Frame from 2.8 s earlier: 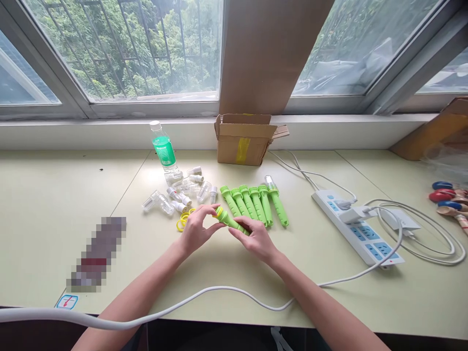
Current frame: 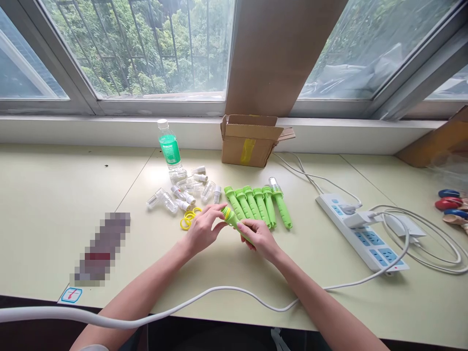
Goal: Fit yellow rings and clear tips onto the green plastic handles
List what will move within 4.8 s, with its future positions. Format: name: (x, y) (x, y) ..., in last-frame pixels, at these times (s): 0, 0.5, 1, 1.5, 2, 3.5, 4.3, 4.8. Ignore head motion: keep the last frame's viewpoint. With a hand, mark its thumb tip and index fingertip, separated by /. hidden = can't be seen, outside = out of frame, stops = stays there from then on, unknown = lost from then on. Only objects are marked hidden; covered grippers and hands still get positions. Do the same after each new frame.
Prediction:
right hand: (238, 224)/(244, 239) (236, 228)/(236, 227) (235, 229)/(235, 232) (236, 225)/(234, 228) (234, 230)/(236, 227) (241, 224)/(240, 234) (240, 224)/(238, 232) (237, 227)/(233, 229)

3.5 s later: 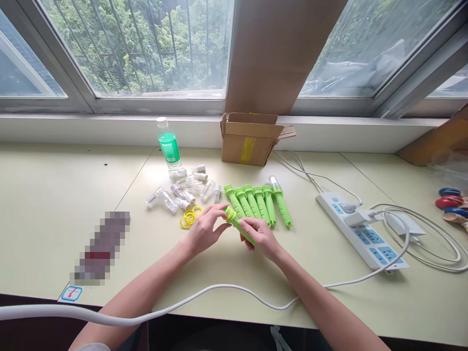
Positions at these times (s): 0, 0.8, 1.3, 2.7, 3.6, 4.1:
right hand: (241, 222)/(240, 233) (240, 222)/(238, 230) (237, 226)/(233, 227) (238, 225)/(237, 232) (233, 230)/(236, 222) (236, 224)/(233, 227)

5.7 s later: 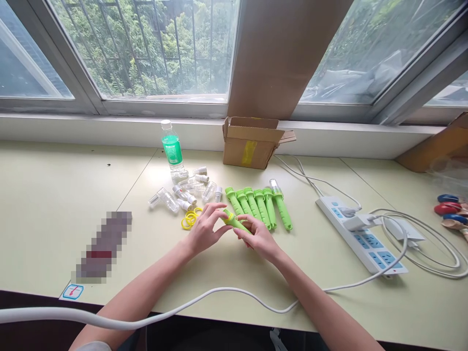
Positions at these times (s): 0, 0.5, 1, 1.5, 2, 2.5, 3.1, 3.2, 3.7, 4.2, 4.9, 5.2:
yellow ring: (230, 217) (231, 216) (232, 215) (232, 215) (233, 216) (232, 217) (233, 215) (232, 214) (240, 207) stops
left hand: (230, 227)/(227, 220) (231, 227)/(227, 220) (228, 224)/(228, 220) (227, 223)/(228, 219) (230, 227)/(228, 220) (228, 226)/(226, 223) (227, 223)/(228, 221) (225, 222)/(226, 221) (216, 214)/(216, 212) (223, 219)/(224, 207) (225, 224)/(230, 211) (225, 223)/(229, 213)
right hand: (235, 229)/(235, 223) (235, 231)/(236, 223) (239, 226)/(236, 225) (236, 228)/(237, 224) (237, 228)/(236, 226) (241, 224)/(239, 235) (237, 227)/(235, 230) (237, 226)/(233, 228) (243, 219)/(243, 226) (242, 219)/(242, 225) stops

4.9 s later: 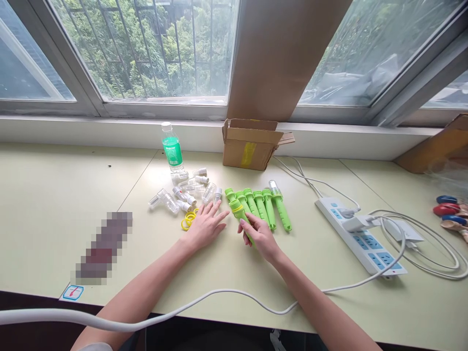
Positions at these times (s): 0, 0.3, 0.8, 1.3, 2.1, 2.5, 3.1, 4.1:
green plastic handle: (244, 222) (243, 223) (243, 223) (244, 223) (241, 221) (235, 226) stops
yellow ring: (238, 209) (238, 209) (237, 209) (237, 209) (233, 213) (227, 220) (227, 221) (230, 221)
small clear tip with white base: (218, 196) (219, 199) (219, 199) (222, 205) (213, 210) (210, 209) (215, 210) (219, 208)
left hand: (225, 225)/(230, 212) (225, 224)/(228, 214) (224, 224)/(229, 216) (216, 218)/(229, 212) (207, 207)/(207, 199) (205, 206)/(204, 199) (217, 211)/(214, 202) (208, 208)/(211, 197)
right hand: (241, 221)/(238, 224) (241, 221)/(238, 224) (241, 221)/(237, 223) (241, 221)/(237, 223) (237, 226)/(235, 226) (234, 233)/(227, 223) (231, 235)/(228, 227) (232, 234)/(231, 228)

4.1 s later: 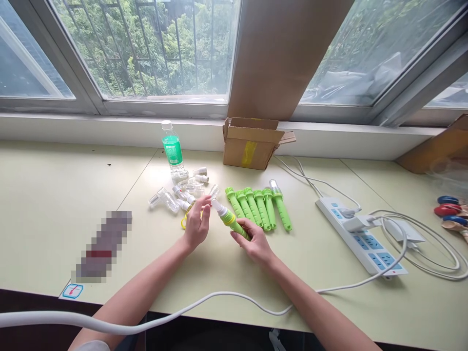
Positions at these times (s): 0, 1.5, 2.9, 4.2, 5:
clear plastic cover: (214, 192) (200, 198) (209, 210) (210, 211) (214, 207)
left hand: (208, 207)/(211, 196) (192, 196)/(193, 194) (214, 209)/(208, 202) (213, 210)/(207, 202) (215, 207)/(207, 197)

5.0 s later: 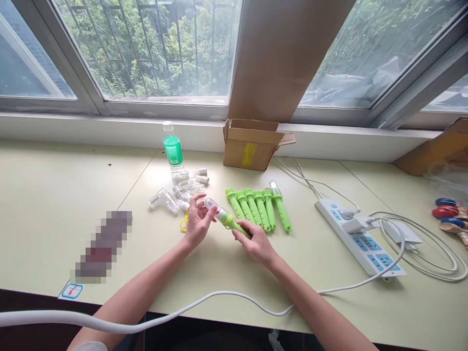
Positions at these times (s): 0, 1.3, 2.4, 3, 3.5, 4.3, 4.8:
green plastic handle: (236, 227) (234, 227) (235, 230) (235, 232) (234, 229) (237, 239) (234, 230)
left hand: (216, 208)/(207, 197) (219, 209)/(216, 203) (219, 208)/(219, 207) (219, 208)/(220, 205) (217, 208)/(219, 206) (219, 207)/(220, 204) (218, 207)/(219, 208)
right hand: (233, 232)/(231, 230) (232, 232)/(231, 230) (231, 231)/(230, 235) (232, 230)/(237, 243) (232, 233)/(229, 227) (232, 228)/(229, 239) (230, 233)/(225, 230)

